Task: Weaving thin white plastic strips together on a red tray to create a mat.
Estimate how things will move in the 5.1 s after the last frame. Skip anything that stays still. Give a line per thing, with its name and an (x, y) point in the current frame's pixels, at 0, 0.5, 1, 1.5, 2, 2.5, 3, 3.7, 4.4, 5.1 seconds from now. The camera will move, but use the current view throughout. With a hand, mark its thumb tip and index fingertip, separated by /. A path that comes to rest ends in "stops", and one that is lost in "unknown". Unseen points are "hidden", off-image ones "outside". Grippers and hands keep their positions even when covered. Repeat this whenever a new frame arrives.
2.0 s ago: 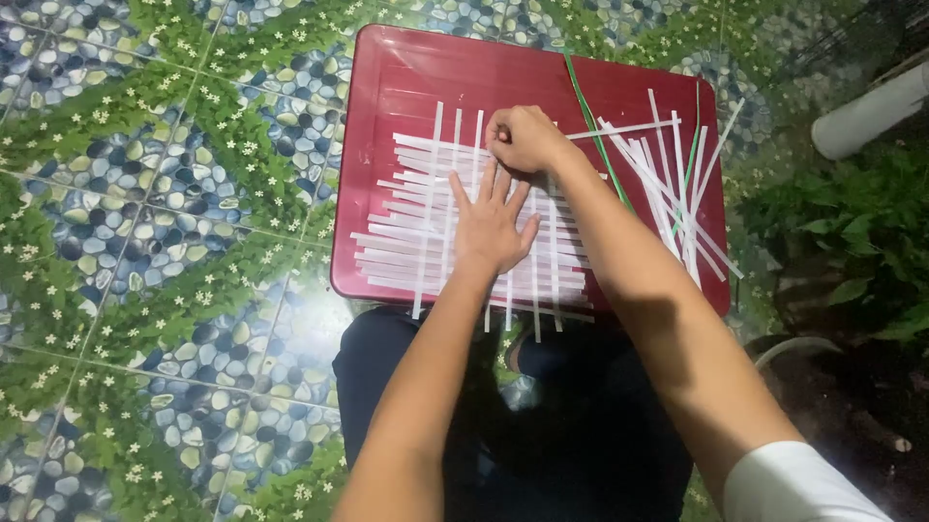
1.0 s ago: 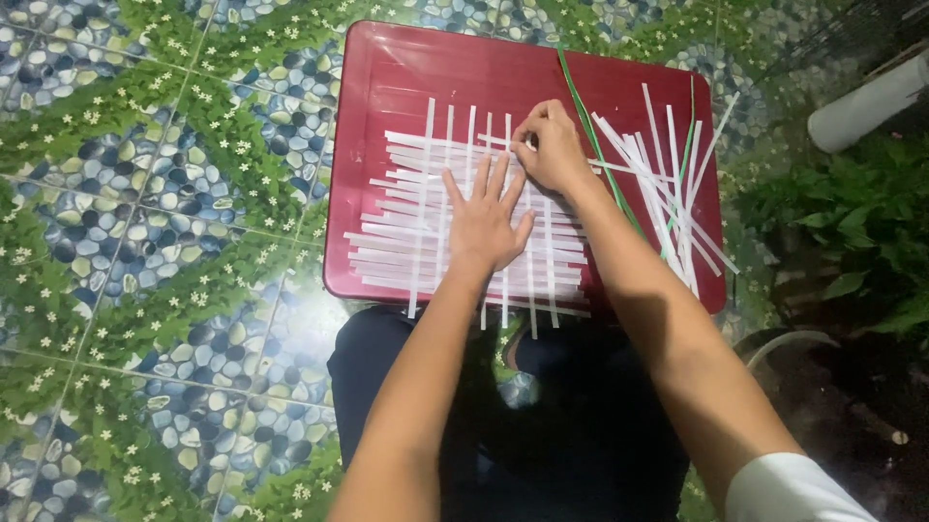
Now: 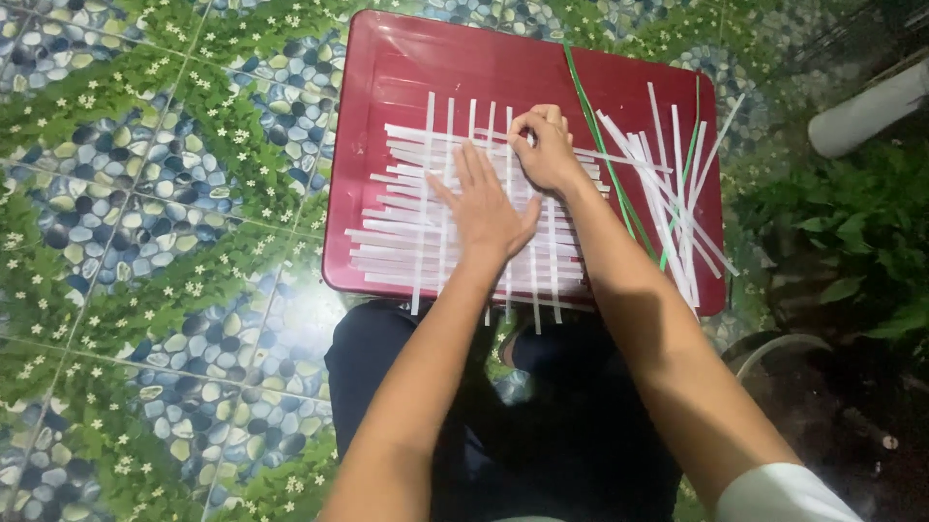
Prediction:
white plastic strip: (575, 151) (576, 151) (575, 150) (576, 150) (573, 149) (563, 144) (561, 141) (555, 140) (550, 134) (542, 132)
left hand: (538, 202)/(481, 153) (515, 180)/(468, 126) (502, 178)/(466, 129) (503, 174)/(467, 130) (500, 174)/(455, 129) (489, 174)/(443, 137) stops
right hand: (510, 140)/(513, 137) (511, 140)/(514, 137) (511, 141)/(514, 136) (510, 141)/(513, 137) (503, 138)/(504, 132) (495, 137)/(497, 129) (464, 118)/(453, 74) (464, 135)/(446, 98) (452, 120)/(452, 99) (456, 120)/(439, 97)

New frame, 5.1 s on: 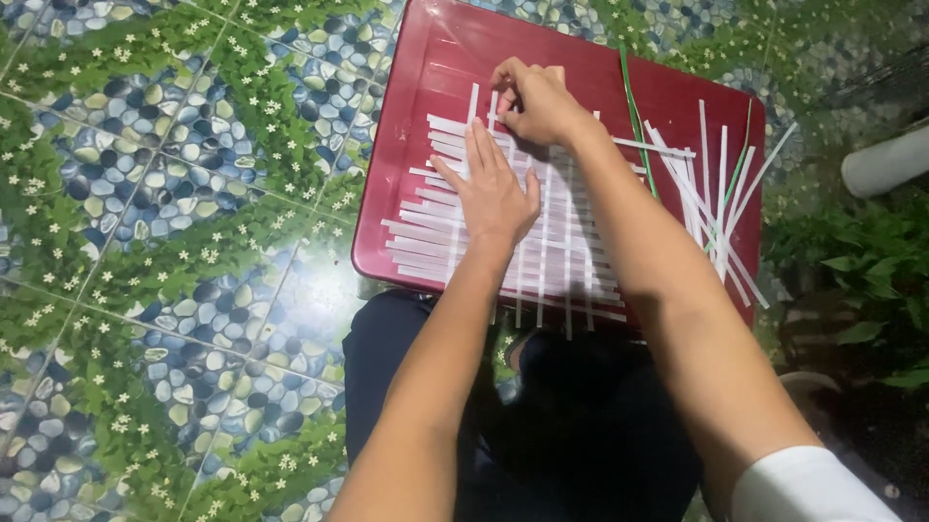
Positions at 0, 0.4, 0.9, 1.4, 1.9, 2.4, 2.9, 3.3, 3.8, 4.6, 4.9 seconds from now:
woven mat of white strips: (511, 212) (511, 212) (511, 212) (511, 212) (511, 212) (511, 212) (511, 212) (511, 212) (511, 212) (540, 297) (542, 308)
white plastic strip: (592, 136) (589, 134) (584, 132) (581, 130) (579, 135) (578, 133) (581, 134) (581, 134) (580, 135) (596, 217) (601, 228)
left hand: (530, 168)/(486, 130) (528, 168)/(485, 128) (528, 170)/(485, 129) (526, 170)/(486, 129) (529, 174)/(487, 131) (530, 175)/(487, 128) (530, 166)/(484, 128) (529, 167)/(483, 130) (530, 170)/(484, 130) (557, 257)/(514, 214) (560, 266)/(518, 223)
right hand: (505, 114)/(492, 88) (500, 103)/(496, 93) (506, 117)/(508, 92) (506, 115)/(504, 102) (505, 119)/(516, 103) (508, 115)/(490, 108) (482, 115)/(481, 117) (477, 119)/(463, 107) (481, 121)/(466, 99) (626, 222)/(623, 201) (626, 229)/(622, 218)

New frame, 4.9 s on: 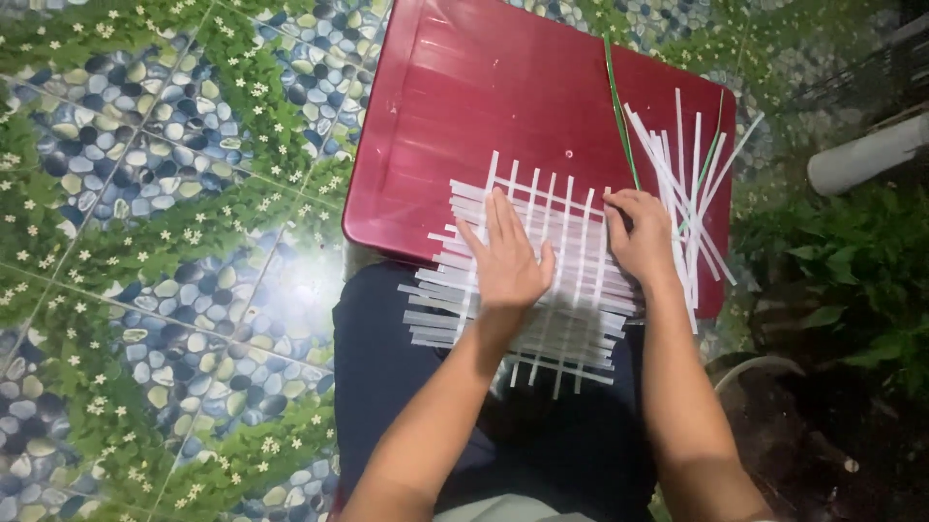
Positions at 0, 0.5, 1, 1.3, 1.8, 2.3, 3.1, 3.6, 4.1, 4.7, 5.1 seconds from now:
woven mat of white strips: (527, 280) (529, 283) (529, 283) (529, 282) (528, 281) (525, 266) (521, 214) (520, 210) (517, 204) stops
white plastic strip: (584, 207) (592, 211) (593, 209) (592, 208) (589, 206) (577, 188) (561, 137) (557, 132) (557, 125) (550, 116) (547, 116)
left hand: (545, 241)/(505, 198) (546, 246)/(508, 201) (546, 246)/(507, 201) (546, 244)/(507, 201) (545, 245)/(506, 202) (531, 237)/(498, 186) (533, 178)/(490, 139) (531, 171)/(487, 135) (530, 166)/(486, 129) (532, 168)/(495, 127) (530, 172)/(499, 129)
right hand: (607, 208)/(603, 198) (509, 194)/(508, 173) (505, 191)/(505, 185) (499, 186)/(499, 179) (536, 199)/(531, 187) (540, 198)/(530, 182) (541, 285)/(549, 233) (537, 294)/(535, 248) (534, 287)/(535, 245) (546, 140)/(542, 111) (541, 137)/(526, 116)

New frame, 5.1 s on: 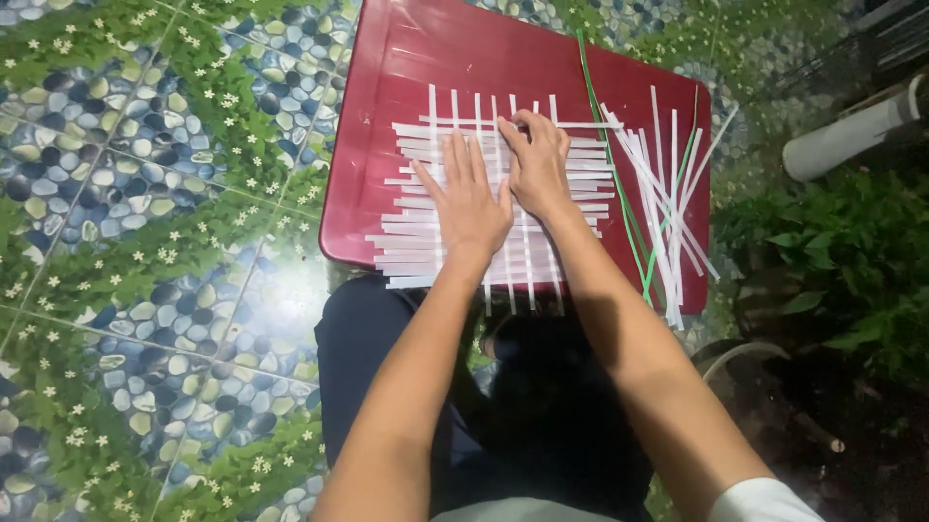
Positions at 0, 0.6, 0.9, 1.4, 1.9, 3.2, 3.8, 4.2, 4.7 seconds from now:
right hand: (516, 145)/(499, 124) (531, 147)/(514, 114) (532, 148)/(521, 115) (529, 150)/(523, 131) (530, 149)/(525, 121) (504, 141)/(480, 111) (506, 144)/(492, 132) (505, 145)/(493, 134) (509, 139)/(490, 121)

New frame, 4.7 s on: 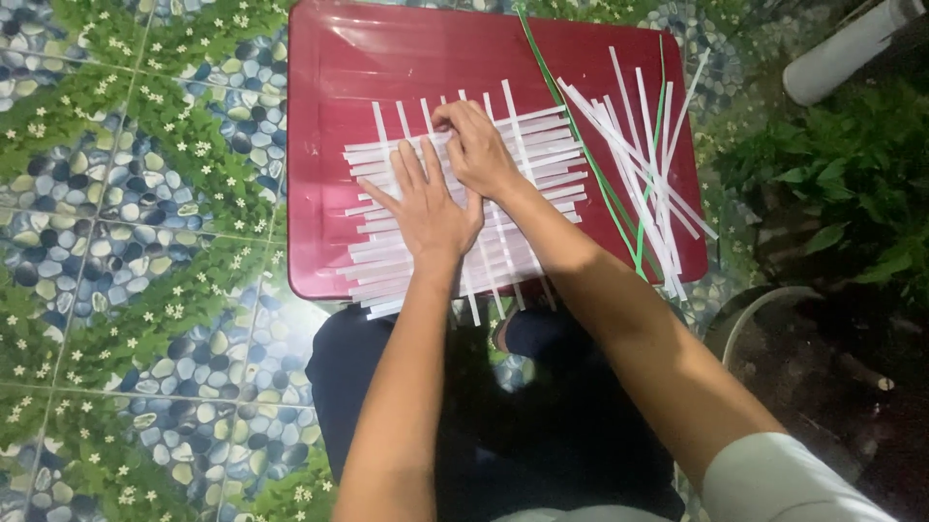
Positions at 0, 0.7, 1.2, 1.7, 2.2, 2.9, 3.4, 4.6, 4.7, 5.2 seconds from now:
white plastic strip: (678, 125) (678, 125) (678, 125) (678, 125) (678, 125) (696, 141) (688, 147) (708, 128) (714, 120) (582, 118)
left hand: (471, 193)/(426, 142) (469, 181)/(428, 132) (465, 178)/(428, 130) (466, 169)/(428, 129) (475, 163)/(431, 130) (488, 165)/(455, 122) (597, 290)/(608, 269) (531, 197)/(525, 151) (514, 182)/(485, 132) (536, 198)/(512, 159)
right hand: (458, 137)/(433, 123) (478, 145)/(466, 123) (479, 148)/(473, 123) (480, 152)/(474, 127) (478, 155)/(476, 127) (673, 142)/(685, 131) (678, 152)/(684, 150) (706, 130)/(711, 125) (718, 117)/(721, 113) (579, 117)/(573, 104)

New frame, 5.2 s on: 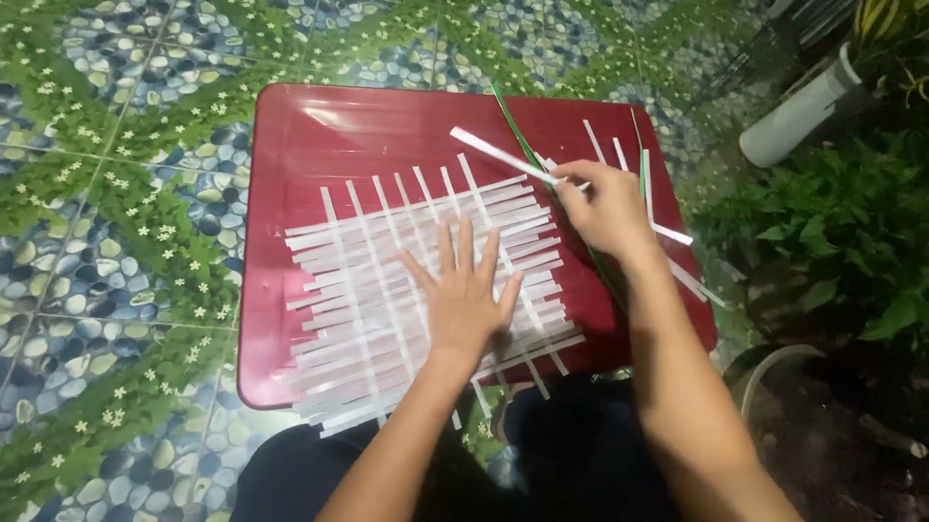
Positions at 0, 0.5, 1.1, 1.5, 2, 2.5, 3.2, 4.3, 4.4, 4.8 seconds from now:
white plastic strip: (570, 186) (579, 196) (583, 207) (568, 198) (550, 182) (552, 211) (566, 185) (549, 184) (553, 190) (553, 198)
right hand: (563, 185)/(555, 173) (567, 198)/(558, 191) (576, 207)/(560, 202) (550, 195)/(535, 183) (489, 179)/(485, 165) (505, 192)/(495, 185) (522, 181)/(512, 178) (499, 182)/(492, 172) stops

